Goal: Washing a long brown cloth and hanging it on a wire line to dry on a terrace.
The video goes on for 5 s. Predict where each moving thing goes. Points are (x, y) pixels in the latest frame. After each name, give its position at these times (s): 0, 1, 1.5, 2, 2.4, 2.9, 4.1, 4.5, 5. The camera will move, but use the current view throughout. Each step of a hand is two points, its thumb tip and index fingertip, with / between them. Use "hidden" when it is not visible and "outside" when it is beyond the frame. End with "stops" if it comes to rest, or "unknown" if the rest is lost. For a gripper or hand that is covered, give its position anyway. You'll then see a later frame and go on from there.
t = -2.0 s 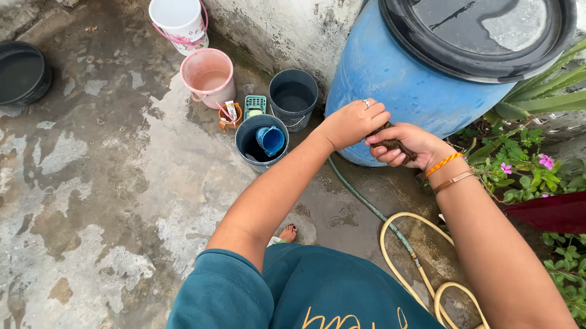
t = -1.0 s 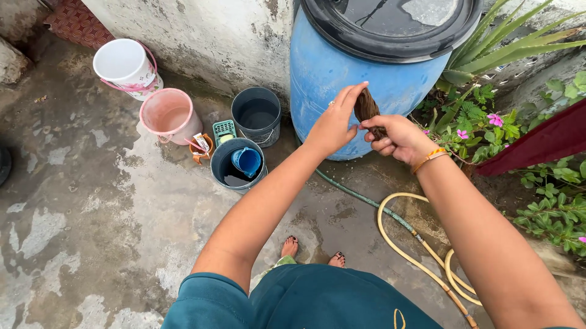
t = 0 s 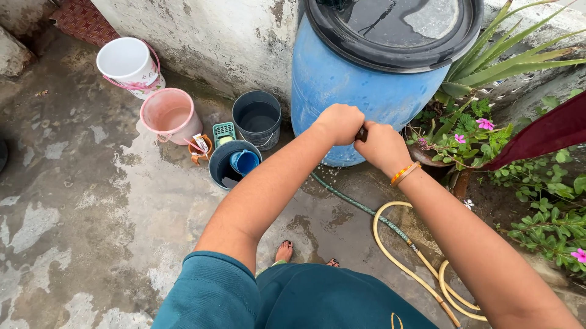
long brown cloth: (362, 134) (346, 140) (350, 161) (330, 154) (315, 149) (304, 161) (367, 161) (368, 149) (354, 145)
left hand: (349, 132)/(348, 132) (353, 123)/(369, 104) (355, 108)/(355, 130) (337, 113)/(343, 130) (309, 117)/(316, 124) (304, 142)/(312, 144) (372, 145)/(366, 145) (356, 150)/(353, 148) (344, 155)/(338, 156)
right hand: (357, 140)/(362, 133) (347, 153)/(344, 157) (341, 162)/(348, 164) (329, 159)/(341, 157) (309, 160)/(310, 165) (298, 167)/(298, 172) (370, 160)/(369, 167) (361, 157)/(367, 149) (353, 150)/(362, 140)

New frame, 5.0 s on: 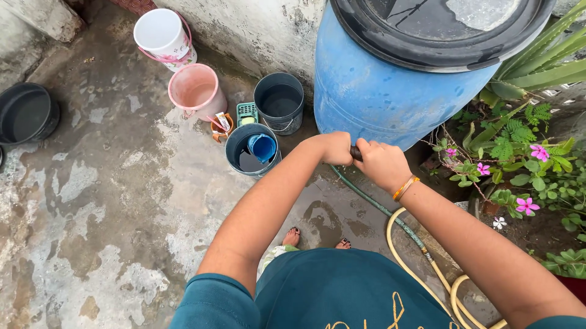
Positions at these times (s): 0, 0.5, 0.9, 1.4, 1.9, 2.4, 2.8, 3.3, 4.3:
long brown cloth: (355, 153) (354, 146) (358, 164) (361, 167) (366, 171) (364, 173) (354, 166) (351, 149) (366, 138)
left hand: (343, 162)/(337, 161) (339, 135)/(355, 130) (363, 143)/(366, 146) (354, 133)/(355, 135) (359, 159)/(367, 148) (349, 170)/(347, 170) (345, 170)/(342, 166) (347, 159)/(352, 144) (364, 141)/(363, 139)
right hand: (352, 159)/(364, 149) (353, 156)/(355, 165) (346, 175)/(348, 176) (348, 168)/(355, 165) (362, 165)/(364, 173) (353, 181)/(357, 185) (346, 170)/(361, 168) (351, 162)/(364, 163) (356, 163)/(363, 158)

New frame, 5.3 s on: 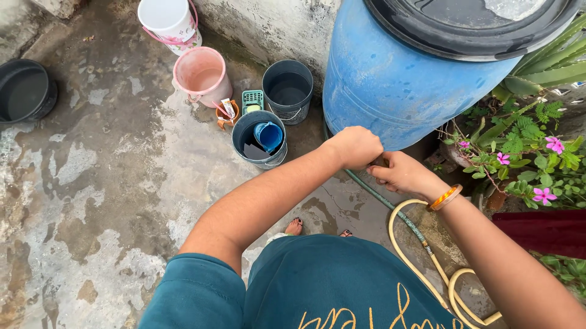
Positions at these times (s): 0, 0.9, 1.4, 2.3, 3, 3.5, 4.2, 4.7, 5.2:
long brown cloth: (379, 161) (373, 143) (372, 147) (365, 157) (371, 165) (366, 171) (369, 143) (374, 140) (375, 157)
left hand: (366, 162)/(362, 158) (366, 158)/(358, 157) (380, 165)/(359, 161) (369, 170)/(359, 166) (370, 157)/(368, 152) (353, 175)/(355, 173) (368, 159)/(361, 156) (372, 115)/(385, 123) (382, 145)/(376, 150)
right hand: (368, 171)/(370, 173) (375, 147)/(388, 136) (372, 131)/(386, 136) (379, 157)/(372, 152) (367, 167)/(368, 172) (363, 179)/(373, 172) (372, 151)/(381, 140) (386, 145)/(374, 157) (366, 171)/(365, 173)

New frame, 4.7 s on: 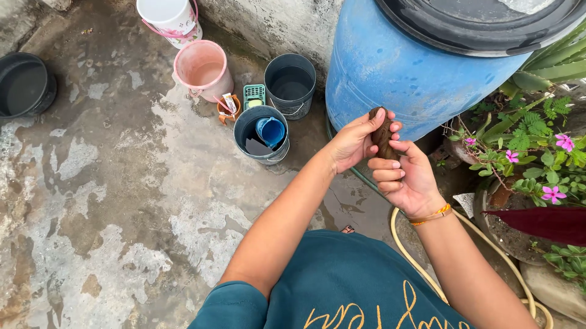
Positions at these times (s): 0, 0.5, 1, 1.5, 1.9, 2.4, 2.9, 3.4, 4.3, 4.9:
long brown cloth: (382, 135) (381, 152) (380, 152) (379, 151) (378, 151) (368, 164) (358, 159) (349, 178) (299, 177) (313, 169)
left hand: (379, 110)/(393, 118) (389, 140)/(382, 145) (366, 135)/(360, 150) (376, 126)/(373, 147) (387, 145)/(381, 137) (358, 147)/(349, 158) (355, 136)/(352, 149) (357, 150)/(364, 159) (301, 139)/(305, 160) (305, 139)/(317, 148)
right hand: (394, 140)/(382, 153) (372, 166)/(371, 168) (360, 176)/(363, 173) (364, 179)/(374, 169) (380, 162)/(378, 163) (373, 172)/(372, 156) (370, 160)/(362, 157) (347, 187)/(351, 179) (288, 183)/(299, 177) (339, 161)/(328, 161)

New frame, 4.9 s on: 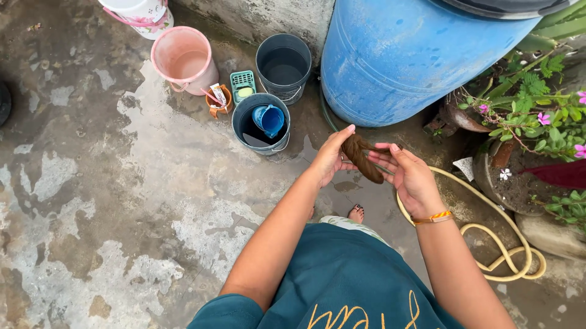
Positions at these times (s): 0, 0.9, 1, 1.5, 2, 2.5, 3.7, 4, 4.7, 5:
long brown cloth: (360, 157) (463, 194) (488, 220) (541, 308) outside outside outside outside outside outside
left hand: (349, 126)/(355, 133) (464, 193)/(461, 195) (484, 224)/(482, 211) (524, 272)/(516, 277) (547, 289)/(534, 280) outside outside outside outside outside
right hand: (394, 145)/(378, 147) (548, 238)/(496, 212) (524, 249)/(503, 231) outside outside outside outside outside outside outside

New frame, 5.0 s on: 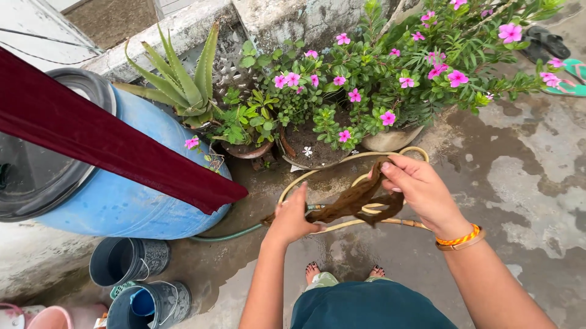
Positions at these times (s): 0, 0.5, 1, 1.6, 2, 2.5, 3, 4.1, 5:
long brown cloth: (353, 198) (348, 167) (350, 172) (318, 131) (295, 92) (284, 42) outside outside (335, 17)
left hand: (324, 231)/(306, 181) (338, 183)/(337, 174) (336, 161)/(322, 145) (195, 87)/(200, 42) (218, 67)/outside outside outside outside outside
right hand: (384, 164)/(370, 173) (381, 165)/(376, 153) (376, 155)/(357, 122) (423, 83)/(414, 50) (424, 96)/(422, 78) (332, 100)/(317, 43) outside outside outside

